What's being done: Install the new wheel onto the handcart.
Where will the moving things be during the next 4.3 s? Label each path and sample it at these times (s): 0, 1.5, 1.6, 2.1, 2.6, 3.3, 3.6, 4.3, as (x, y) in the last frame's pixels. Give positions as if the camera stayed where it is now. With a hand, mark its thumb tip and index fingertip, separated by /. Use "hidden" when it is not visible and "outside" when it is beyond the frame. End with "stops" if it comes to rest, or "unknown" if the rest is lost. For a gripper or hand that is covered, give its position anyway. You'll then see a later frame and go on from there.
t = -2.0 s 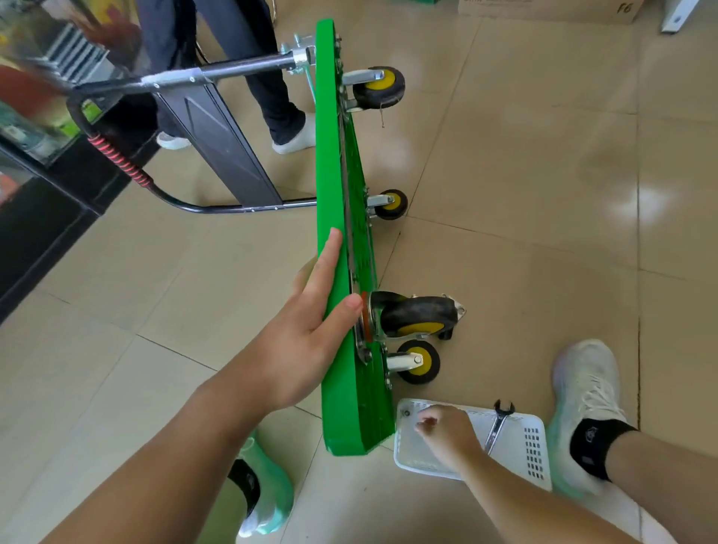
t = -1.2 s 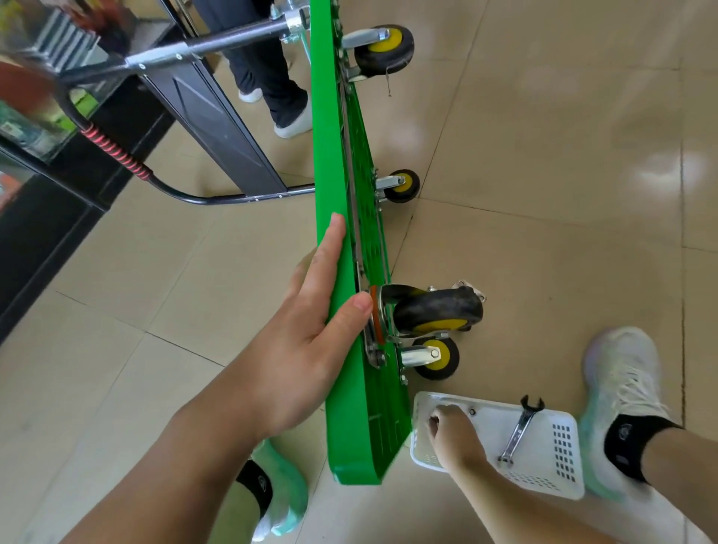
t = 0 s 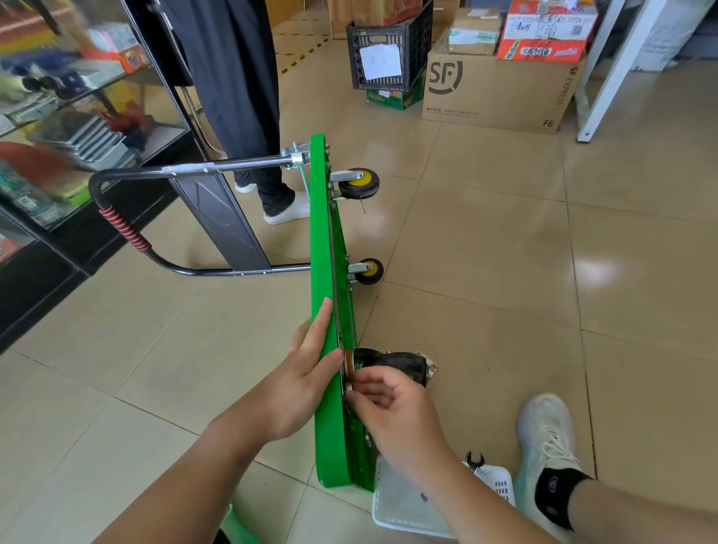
right hand: (347, 395)/(349, 379) (345, 394)/(344, 386) (346, 395)/(346, 387) (346, 398)/(343, 388) (345, 397)/(338, 390) (349, 391)/(343, 392) (347, 387)/(341, 410) (347, 390)/(343, 398)

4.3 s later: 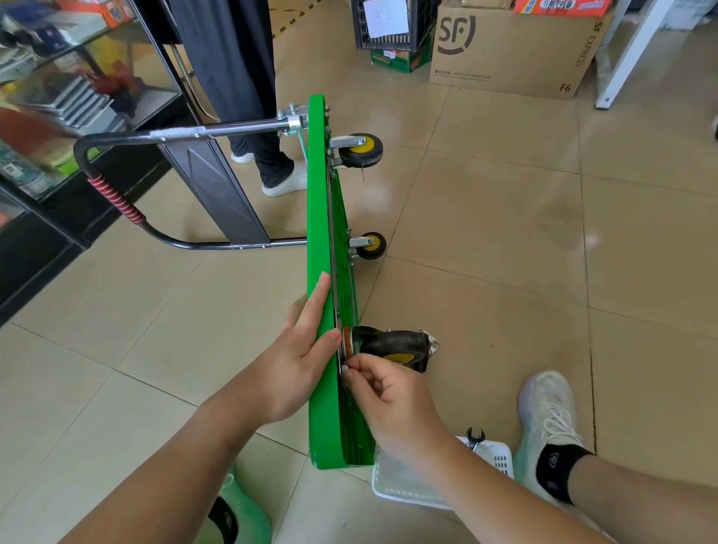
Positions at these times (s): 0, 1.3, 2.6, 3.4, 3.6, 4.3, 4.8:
small metal nut: hidden hidden (422, 430) (373, 314) (374, 309) (348, 299) (339, 301)
right hand: (346, 370)/(342, 378) (401, 423)/(398, 415) (414, 443)/(419, 433) (375, 336)/(377, 313) (376, 329)/(377, 307) (349, 317)/(349, 296) (338, 319)/(342, 304)

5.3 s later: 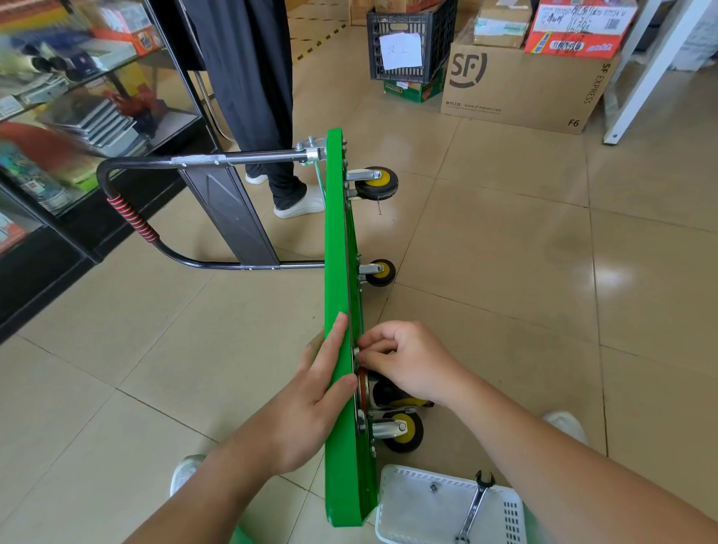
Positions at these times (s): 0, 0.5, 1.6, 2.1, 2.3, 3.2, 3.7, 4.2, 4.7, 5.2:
right hand: (357, 353)/(355, 344) (355, 343)/(352, 347) (354, 354)/(357, 356) (353, 348)/(356, 355) (356, 352)/(360, 355) (352, 351)/(355, 359) (355, 356)/(367, 360) (357, 352)/(361, 358) (355, 349)/(358, 363) (389, 355)/(385, 338)

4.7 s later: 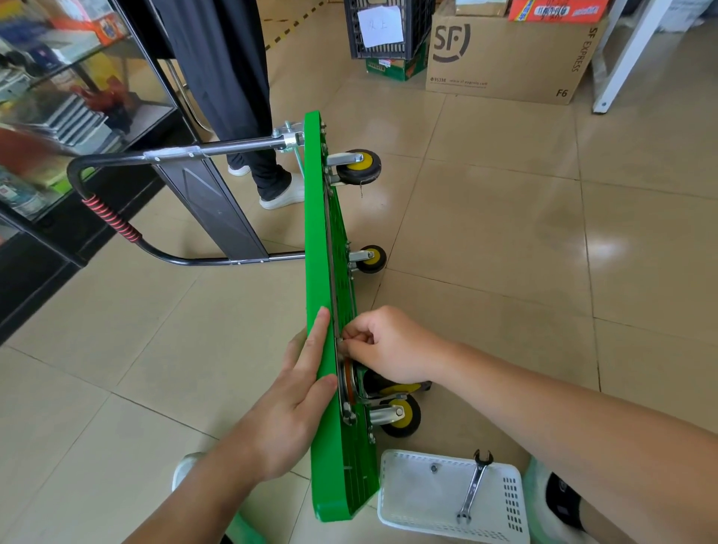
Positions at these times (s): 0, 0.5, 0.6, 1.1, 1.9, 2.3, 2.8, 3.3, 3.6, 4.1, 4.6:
green handcart: (324, 298) (327, 303) (327, 303) (336, 310) (339, 316) (333, 309) (325, 310) (324, 294) (324, 282) stops
small metal nut: (434, 468) (434, 468) (434, 468) (434, 468) (435, 466) (431, 485) (410, 462) (366, 316) (350, 316) stops
left hand: (332, 373)/(324, 308) (337, 372)/(326, 305) (336, 371)/(325, 305) (337, 375)/(325, 307) (337, 376)/(329, 310) (342, 374)/(326, 303) (337, 372)/(324, 303) (333, 368)/(335, 304) (324, 345)/(327, 290) stops
right hand: (341, 341)/(345, 355) (375, 345)/(371, 327) (420, 368)/(417, 362) (436, 477)/(435, 469) (433, 473)/(432, 475) (425, 474)/(421, 466) (409, 407)/(410, 391) (370, 334)/(372, 322) (353, 353)/(356, 343) (347, 361)/(347, 356) (342, 349)/(348, 357)

